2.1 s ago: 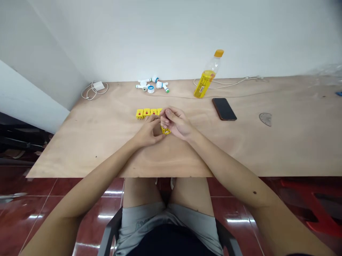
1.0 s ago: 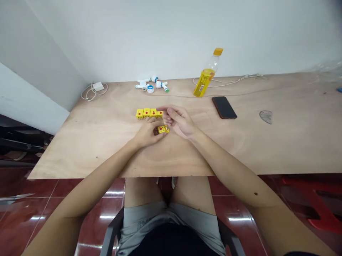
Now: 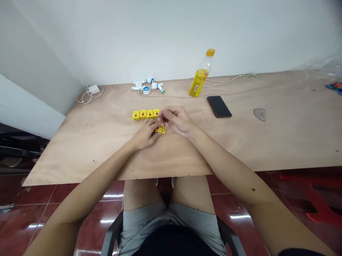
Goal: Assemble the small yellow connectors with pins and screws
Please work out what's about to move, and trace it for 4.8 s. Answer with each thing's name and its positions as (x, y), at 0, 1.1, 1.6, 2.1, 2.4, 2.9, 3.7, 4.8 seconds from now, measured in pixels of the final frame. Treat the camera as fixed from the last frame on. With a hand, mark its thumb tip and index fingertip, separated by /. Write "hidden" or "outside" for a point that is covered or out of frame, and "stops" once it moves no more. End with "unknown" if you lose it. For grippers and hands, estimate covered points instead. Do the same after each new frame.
yellow plug body with metal pins: (161, 129) (161, 131) (160, 132) (160, 130) (161, 132) (161, 135) (159, 139) (159, 132)
small dark-handled screwdriver: (165, 119) (161, 126) (161, 124) (163, 122) (165, 123) (163, 127) (160, 134) hidden
left hand: (160, 133)/(165, 126) (162, 134)/(162, 131) (159, 134)/(163, 129) (158, 134)/(164, 125) (159, 135)/(166, 127) (160, 137)/(164, 131) (162, 141)/(162, 132) (161, 136)/(161, 131)
right hand: (163, 111)/(158, 117) (155, 118)/(155, 122) (158, 115)/(155, 121) (161, 109)/(158, 118) (167, 110)/(162, 117) unknown

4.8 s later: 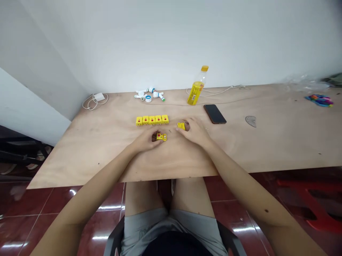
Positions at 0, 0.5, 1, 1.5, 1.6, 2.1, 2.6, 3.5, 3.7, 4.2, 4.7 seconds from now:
yellow plug cover: (181, 126) (179, 126) (166, 127) (165, 130) (165, 131) (165, 133) (163, 129) (164, 130) (164, 134) stops
small dark-handled screwdriver: hidden (184, 127) (173, 125) (173, 129) (172, 129) (173, 131) (173, 128) (172, 129) (173, 135) stops
left hand: (163, 141)/(162, 136) (163, 136)/(162, 129) (162, 133)/(164, 124) (163, 135)/(162, 130) (163, 136)/(162, 130) (161, 141)/(163, 124) (163, 134)/(162, 131) (163, 134)/(159, 133) (161, 142)/(160, 133) (161, 141)/(163, 132) (162, 142)/(164, 132)
right hand: (177, 128)/(180, 121) (182, 128)/(176, 126) (166, 125)/(162, 124) (166, 135)/(162, 129) (166, 135)/(162, 130) (166, 138)/(163, 132) (166, 132)/(163, 125) (166, 135)/(161, 129) (164, 139)/(161, 136) (164, 140)/(159, 137) (162, 141)/(159, 136)

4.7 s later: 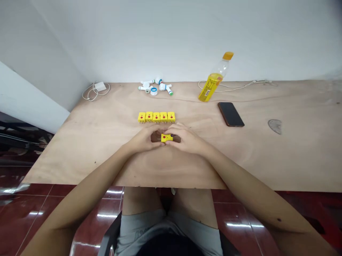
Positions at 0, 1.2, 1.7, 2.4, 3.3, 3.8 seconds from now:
small dark-handled screwdriver: (177, 139) (179, 135) (180, 137) (182, 138) (183, 131) (181, 135)
left hand: (166, 144)/(168, 133) (164, 135)/(166, 130) (165, 136)/(169, 129) (168, 141)/(166, 140) (167, 142)/(168, 134) (167, 142)/(169, 132)
right hand: (165, 142)/(162, 136) (167, 135)/(163, 129) (169, 135)/(169, 135) (171, 135)/(170, 136) (171, 132)/(171, 134) (169, 137)/(169, 140)

